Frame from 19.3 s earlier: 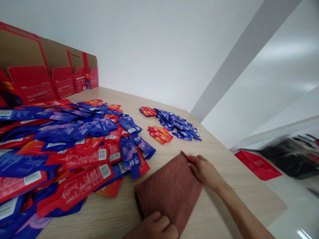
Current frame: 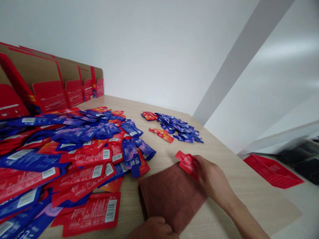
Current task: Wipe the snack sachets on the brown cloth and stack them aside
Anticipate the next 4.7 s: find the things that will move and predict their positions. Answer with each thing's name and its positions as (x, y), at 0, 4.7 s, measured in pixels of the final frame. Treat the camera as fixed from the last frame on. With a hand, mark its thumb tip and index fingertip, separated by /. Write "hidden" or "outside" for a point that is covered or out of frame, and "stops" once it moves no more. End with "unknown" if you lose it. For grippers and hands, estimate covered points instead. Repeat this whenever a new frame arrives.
red snack sachet: (188, 165) (100, 204)
red snack sachet: (162, 135) (173, 198)
right hand: (195, 165)/(187, 163) (176, 185)/(168, 171)

